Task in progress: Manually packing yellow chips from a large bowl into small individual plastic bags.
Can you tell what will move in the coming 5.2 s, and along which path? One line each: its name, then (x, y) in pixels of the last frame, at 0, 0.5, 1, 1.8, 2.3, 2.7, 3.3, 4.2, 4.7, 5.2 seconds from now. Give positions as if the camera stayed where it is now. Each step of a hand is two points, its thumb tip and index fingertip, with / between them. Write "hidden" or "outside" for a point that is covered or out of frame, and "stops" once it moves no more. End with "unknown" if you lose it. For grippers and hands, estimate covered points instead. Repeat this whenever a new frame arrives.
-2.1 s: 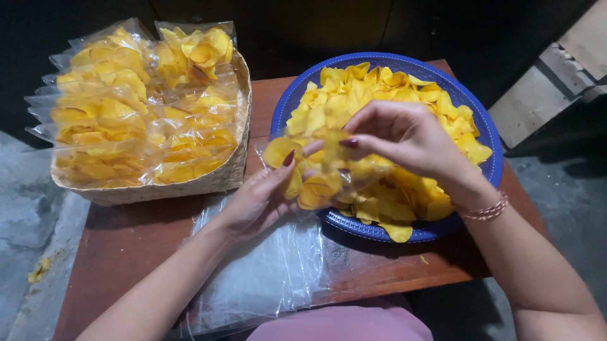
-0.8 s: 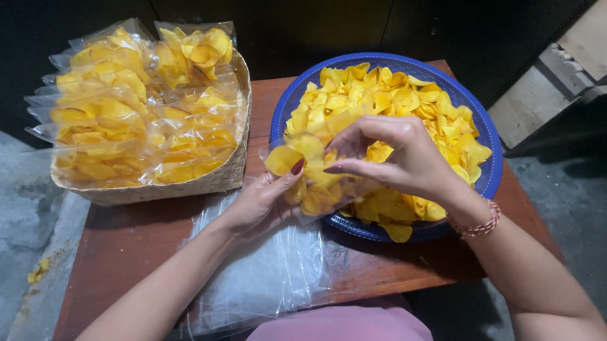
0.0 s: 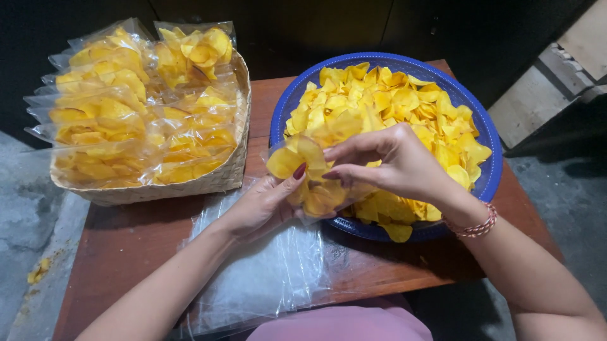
clear plastic bag of yellow chips: (316, 172) (296, 144) (298, 144) (306, 150) (312, 169) (309, 165) (289, 151) (312, 159) (283, 142) (289, 142)
left hand: (304, 167)/(332, 165) (270, 143)/(297, 126) (271, 143)/(296, 125) (286, 153)/(305, 133) (300, 166)/(324, 160) (295, 164)/(320, 145) (290, 162)/(304, 128) (312, 172)/(313, 162) (270, 138)/(280, 127) (299, 174)/(285, 134)
right hand: (335, 173)/(324, 160) (381, 97)/(375, 92) (354, 136)/(353, 116) (379, 116)/(372, 111) (336, 171)/(338, 166) (361, 123)/(372, 133) (329, 164)/(328, 159) (333, 155)/(330, 153) (365, 167)/(353, 147) (367, 163)/(370, 151)

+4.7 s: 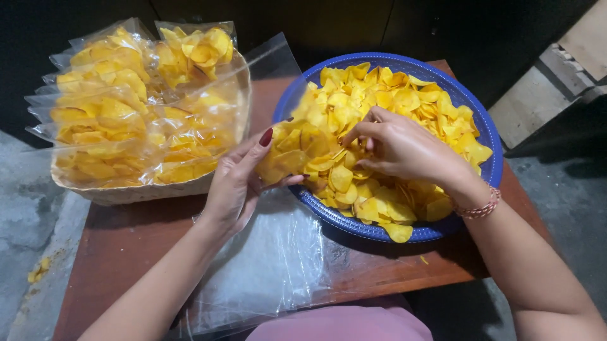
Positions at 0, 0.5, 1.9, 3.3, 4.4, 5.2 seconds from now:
clear plastic bag of yellow chips: (283, 142) (289, 142) (296, 144) (311, 133) (313, 153) (321, 153)
left hand: (270, 138)/(280, 126) (298, 173)/(284, 134) (300, 179)/(297, 139) (279, 142)/(285, 137) (279, 156)/(263, 168) (309, 181)/(264, 105)
right hand: (365, 167)/(353, 147) (367, 163)/(370, 151) (349, 57)/(349, 28) (344, 118)/(341, 121) (320, 202)/(297, 154) (330, 165)/(318, 144)

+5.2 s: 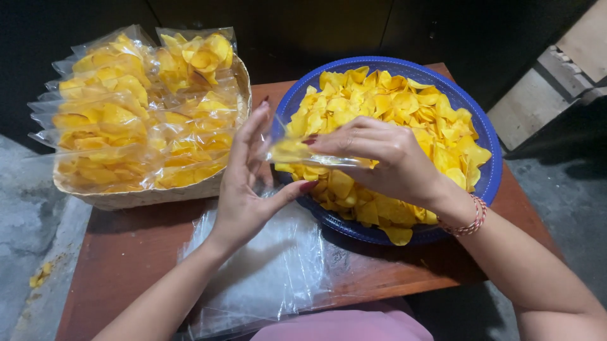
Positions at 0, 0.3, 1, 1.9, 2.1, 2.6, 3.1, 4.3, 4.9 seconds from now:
clear plastic bag of yellow chips: (318, 156) (320, 161) (310, 127) (164, 73) (167, 76) (176, 79) stops
clear plastic bag: hidden hidden hidden hidden hidden hidden hidden (302, 142) (293, 155)
left hand: (307, 185)/(262, 110) (300, 180)/(289, 157) (270, 146)/(269, 143) (293, 183)/(282, 194) (289, 179)/(281, 193) (220, 145)/(221, 169) (226, 150)/(226, 172) (259, 151)/(268, 142) (249, 152)/(272, 123)
right hand: (328, 168)/(316, 148) (331, 172)/(318, 141) (333, 138)/(330, 119) (176, 79)/(195, 42) (188, 90)/(205, 43) (284, 224)/(286, 195) (291, 282)/(257, 216) (314, 118)/(324, 93) (323, 101)/(318, 99)

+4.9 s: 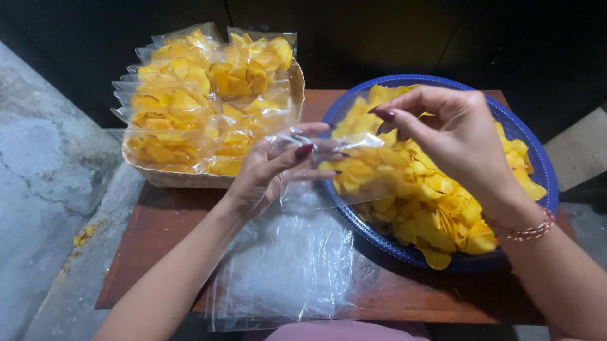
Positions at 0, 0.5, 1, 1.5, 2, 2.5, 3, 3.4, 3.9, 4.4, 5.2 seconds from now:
clear plastic bag: (346, 163) (355, 157) (344, 148) (341, 145) (351, 172) (350, 154) (342, 173) (330, 120) (338, 132) (346, 139) (352, 141)
left hand: (309, 155)/(328, 130) (322, 162)/(324, 157) (310, 144)/(332, 159) (316, 154)/(324, 141) (335, 179)/(346, 136) (338, 198)/(341, 126) (332, 175)/(354, 159) (307, 138)/(327, 118) (318, 147)/(339, 142) (321, 153)/(340, 144) (321, 153)/(339, 146)
right hand: (385, 116)/(379, 113) (378, 123)/(372, 121) (380, 116)/(374, 114) (363, 154)/(364, 135) (381, 146)/(383, 157) (375, 156)/(336, 131) (358, 218)/(344, 216) (437, 67)/(427, 59) (428, 121)/(434, 100) (439, 129)/(439, 108) (436, 130)/(431, 120)

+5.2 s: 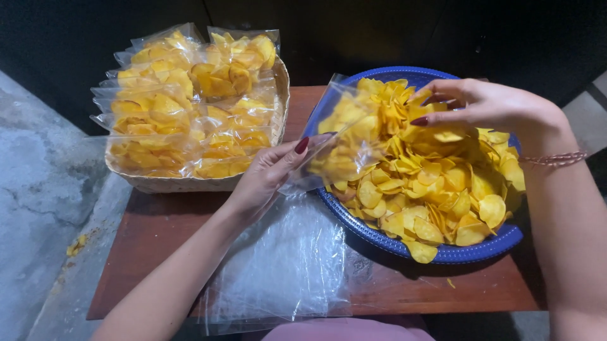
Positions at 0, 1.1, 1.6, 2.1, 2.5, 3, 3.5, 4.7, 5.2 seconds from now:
clear plastic bag: (337, 137) (346, 160) (337, 140) (319, 129) (319, 132) (323, 135) (322, 135) (339, 162) (334, 144)
handful of yellow chips: hidden hidden hidden hidden hidden hidden (429, 140) (367, 126) (351, 130)
left hand: (307, 152)/(325, 143) (320, 166)/(339, 149) (307, 151)/(326, 142) (292, 141)/(315, 129) (295, 149)/(311, 139) (300, 147)/(320, 141) (300, 148)/(321, 140) (319, 159)/(351, 158) (249, 142)/(332, 125)
right hand: (422, 122)/(417, 113) (417, 182)/(385, 138) (403, 135)/(386, 115) (385, 154)/(354, 128) (415, 134)/(405, 125) (414, 128)/(413, 130) (427, 159)/(421, 143) (371, 143)/(368, 109) (361, 127)/(367, 122)

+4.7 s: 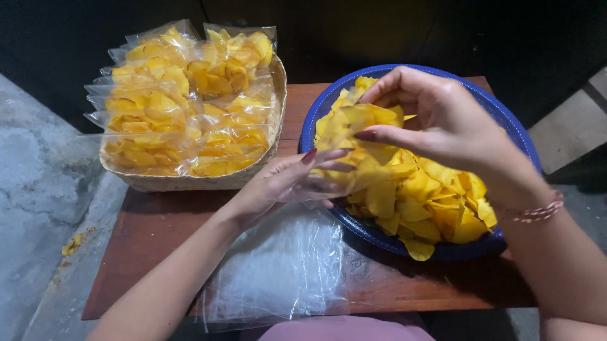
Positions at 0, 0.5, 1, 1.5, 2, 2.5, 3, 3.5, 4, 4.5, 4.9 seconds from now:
clear plastic bag: (337, 159) (332, 141) (337, 149) (336, 163) (334, 173) (332, 163) (332, 161) (331, 169) (332, 175) (325, 171) (314, 147)
handful of yellow chips: (365, 123) (349, 127) (341, 146) (333, 163) (327, 182) (322, 175) (323, 171) (322, 182) (325, 184) (317, 180) (303, 162)
left hand: (316, 157)/(349, 155) (246, 139)/(330, 122) (289, 137)/(332, 135) (298, 142)/(327, 142) (303, 154)/(327, 156) (316, 163)/(334, 139) (309, 160)/(327, 133) (317, 165)/(337, 145) (318, 171)/(333, 166) (311, 161)/(331, 149) (295, 141)/(318, 122)
right hand: (369, 140)/(365, 106) (359, 124)/(365, 119) (350, 132)/(348, 131) (346, 135)/(340, 128) (327, 163)/(309, 151) (345, 191)/(347, 169) (341, 168)/(338, 160) (333, 182)/(319, 171) (330, 163)/(326, 159) (337, 186)/(330, 168) (399, 127)/(393, 117)

